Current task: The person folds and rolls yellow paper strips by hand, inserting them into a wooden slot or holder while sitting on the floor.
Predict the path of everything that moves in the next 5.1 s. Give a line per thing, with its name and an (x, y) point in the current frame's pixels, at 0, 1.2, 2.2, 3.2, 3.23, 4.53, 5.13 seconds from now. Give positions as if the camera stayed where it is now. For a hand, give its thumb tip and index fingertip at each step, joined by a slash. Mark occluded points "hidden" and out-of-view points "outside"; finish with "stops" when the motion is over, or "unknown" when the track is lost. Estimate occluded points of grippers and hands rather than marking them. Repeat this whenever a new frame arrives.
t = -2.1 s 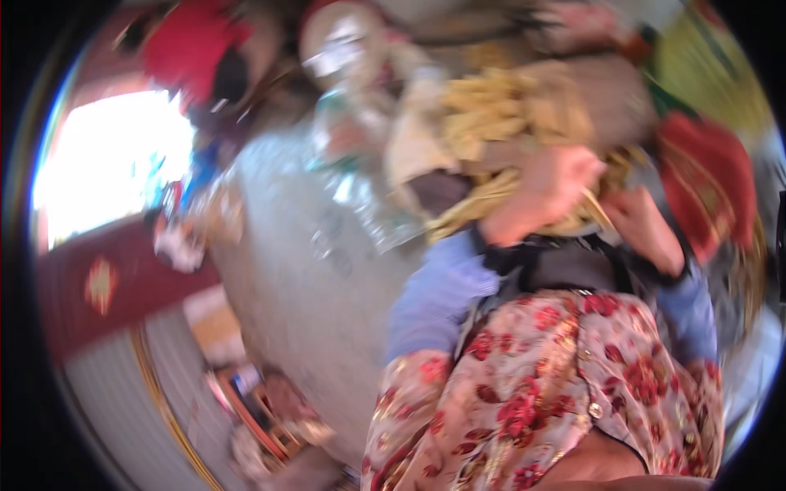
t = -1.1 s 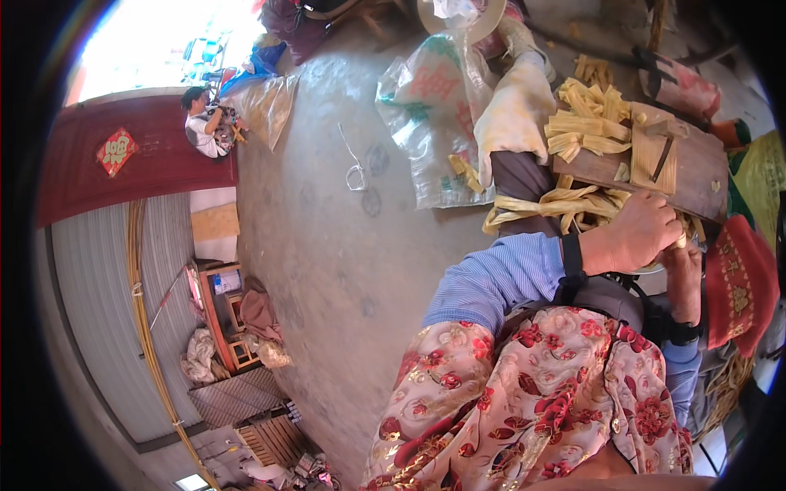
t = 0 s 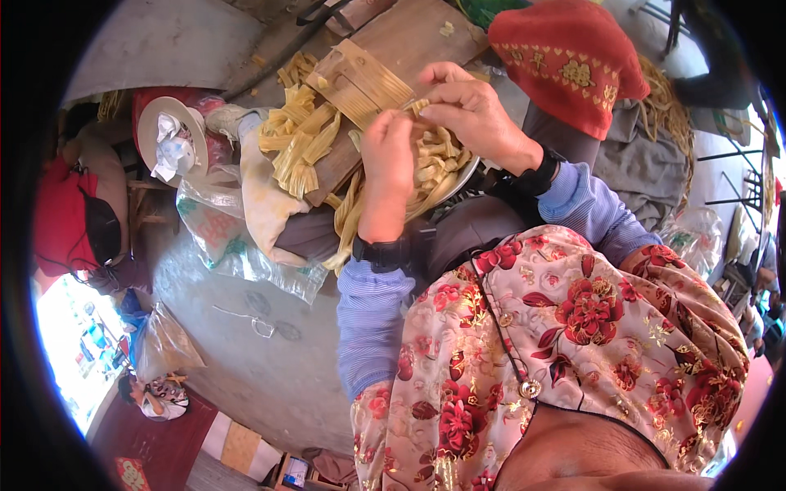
long yellow strip: (418, 109) (377, 91) (439, 153) (434, 130) (432, 131) (408, 113) (375, 101)
left hand: (410, 109)/(416, 117) (358, 107)/(361, 106) (421, 122)/(413, 140) (436, 143)/(428, 115) (441, 146)/(430, 118) (393, 137)/(395, 137) (349, 115)/(356, 115)
right hand: (426, 114)/(427, 115) (402, 71)/(399, 69) (468, 153)/(478, 164) (430, 122)/(416, 136) (429, 126)/(415, 135) (406, 123)/(396, 120) (400, 76)/(393, 75)

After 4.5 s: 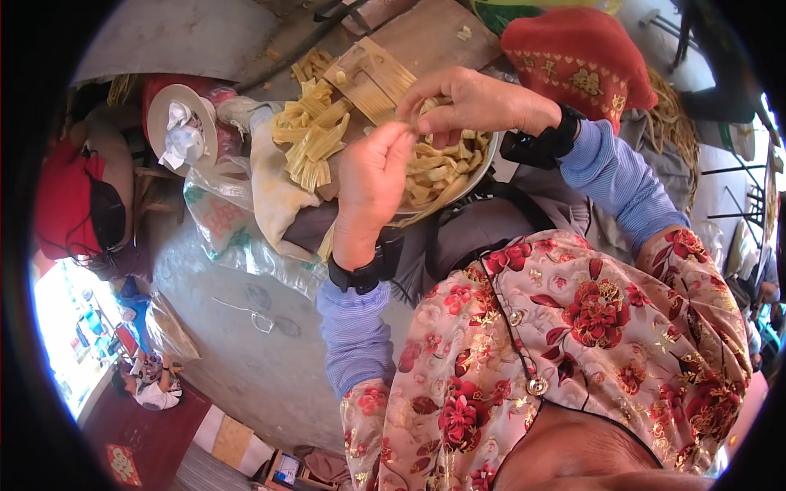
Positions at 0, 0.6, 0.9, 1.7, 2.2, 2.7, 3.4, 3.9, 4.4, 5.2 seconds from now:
long yellow strip: (424, 113) (390, 100) (381, 94) (434, 158) (419, 107) (434, 136) (438, 132) (427, 134) (432, 142) (413, 124)
left hand: (408, 135)/(409, 136) (364, 112)/(371, 113) (360, 101)/(355, 105) (400, 111)/(414, 123) (427, 135)/(433, 124) (458, 164)/(463, 164) (431, 145)/(432, 124) (413, 163)/(414, 166) (413, 163)/(414, 157) (395, 142)/(401, 143)
right hand: (422, 122)/(411, 119) (416, 76)/(409, 75) (406, 76)/(400, 69) (430, 170)/(439, 188) (425, 110)/(438, 107) (442, 120)/(421, 114) (438, 139)/(432, 139) (445, 111)/(437, 98) (454, 136)/(457, 126) (432, 113)/(413, 94)

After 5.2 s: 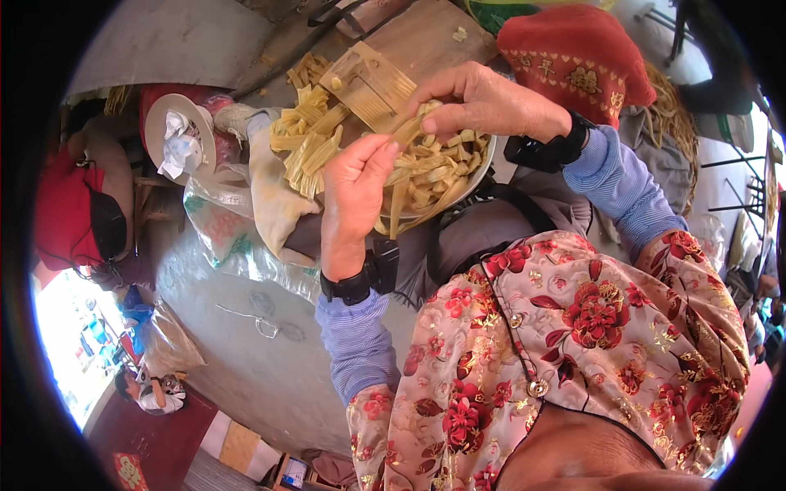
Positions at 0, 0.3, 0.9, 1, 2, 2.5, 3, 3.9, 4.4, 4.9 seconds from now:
long yellow strip: (409, 129) (393, 110) (381, 114) (396, 130) (422, 120) (437, 138) (424, 124) (431, 151) (383, 98) (395, 126)
left hand: (392, 147)/(397, 148) (372, 125)/(378, 123) (353, 127)/(354, 128) (384, 140)/(388, 142) (431, 145)/(436, 132) (421, 154)/(424, 129) (421, 131)/(421, 134) (419, 176)/(417, 169) (363, 107)/(365, 103) (380, 132)/(386, 128)
right hand: (428, 117)/(408, 98) (416, 88)/(407, 86) (427, 97)/(417, 88) (426, 119)/(412, 102) (430, 116)/(439, 114) (432, 135)/(422, 151) (435, 132)/(433, 129) (453, 152)/(437, 139) (400, 74)/(392, 72) (423, 106)/(414, 95)

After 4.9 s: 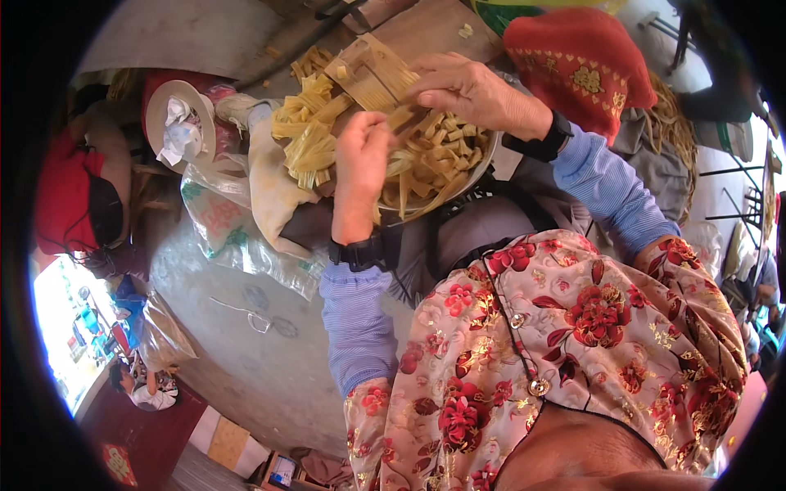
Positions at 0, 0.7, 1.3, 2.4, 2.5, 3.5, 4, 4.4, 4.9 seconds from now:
long yellow strip: (398, 119) (436, 102) (446, 125) (434, 124) (432, 124) (420, 129) (380, 89) (390, 122) (422, 149)
left hand: (383, 124)/(389, 121) (438, 116)/(446, 107) (432, 140)/(431, 118) (426, 143)/(426, 129) (425, 142)/(422, 127) (406, 140)/(411, 137) (362, 96)/(365, 94) (378, 123)/(380, 127) (409, 131)/(420, 129)
right hand: (427, 99)/(418, 88) (429, 109)/(422, 117) (437, 123)/(428, 137) (443, 123)/(434, 114) (444, 126)/(432, 114) (437, 117)/(431, 119) (400, 67)/(396, 64) (430, 91)/(420, 77) (438, 142)/(450, 143)

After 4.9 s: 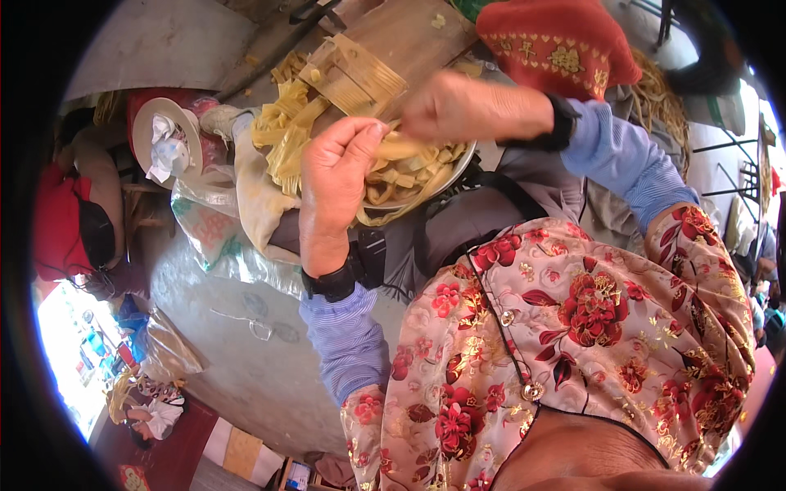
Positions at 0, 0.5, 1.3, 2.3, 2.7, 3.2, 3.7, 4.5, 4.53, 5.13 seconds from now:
long yellow strip: (400, 145) (426, 123) (412, 120) (412, 144) (368, 95) (357, 99) (384, 116) (461, 147) (457, 130) (442, 140)
left hand: (386, 128)/(397, 125) (452, 166)/(444, 129) (415, 129)/(406, 107) (406, 159)/(403, 160) (346, 114)/(354, 114) (331, 115)/(330, 119) (374, 139)/(378, 139) (429, 169)/(441, 152) (429, 161)/(440, 149) (430, 164)/(430, 160)
right hand: (417, 137)/(430, 137) (431, 138)/(414, 138) (411, 127)/(409, 131) (433, 142)/(429, 137) (391, 76)/(382, 74) (409, 78)/(403, 72) (382, 77)/(388, 72) (455, 165)/(430, 185) (441, 141)/(418, 162) (443, 144)/(449, 137)

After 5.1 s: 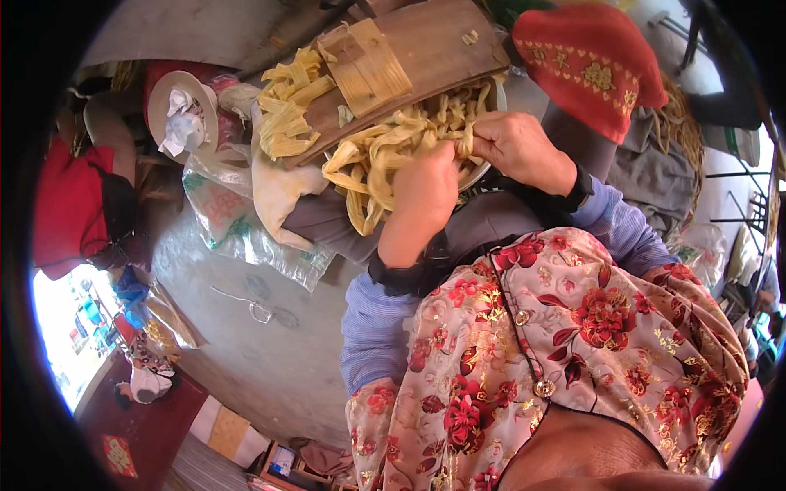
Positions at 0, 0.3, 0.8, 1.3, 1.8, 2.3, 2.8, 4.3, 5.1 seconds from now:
long yellow strip: (465, 140) (461, 136) (447, 119) (433, 131) (382, 99) (356, 78) (345, 105) (467, 75) (482, 110)
left hand: (451, 163)/(452, 159) (449, 150)/(450, 119) (442, 131)/(453, 139) (423, 144)/(423, 141) (356, 113)/(363, 109) (329, 92)/(321, 91) (348, 110)/(346, 92) (465, 102)/(479, 100) (478, 125)/(470, 107)
right hand: (467, 144)/(472, 138) (456, 133)/(454, 152) (460, 105)/(455, 105) (448, 145)/(431, 121) (414, 77)/(405, 79) (416, 66)/(418, 59) (453, 85)/(430, 58) (462, 73)/(440, 70) (486, 110)/(466, 109)

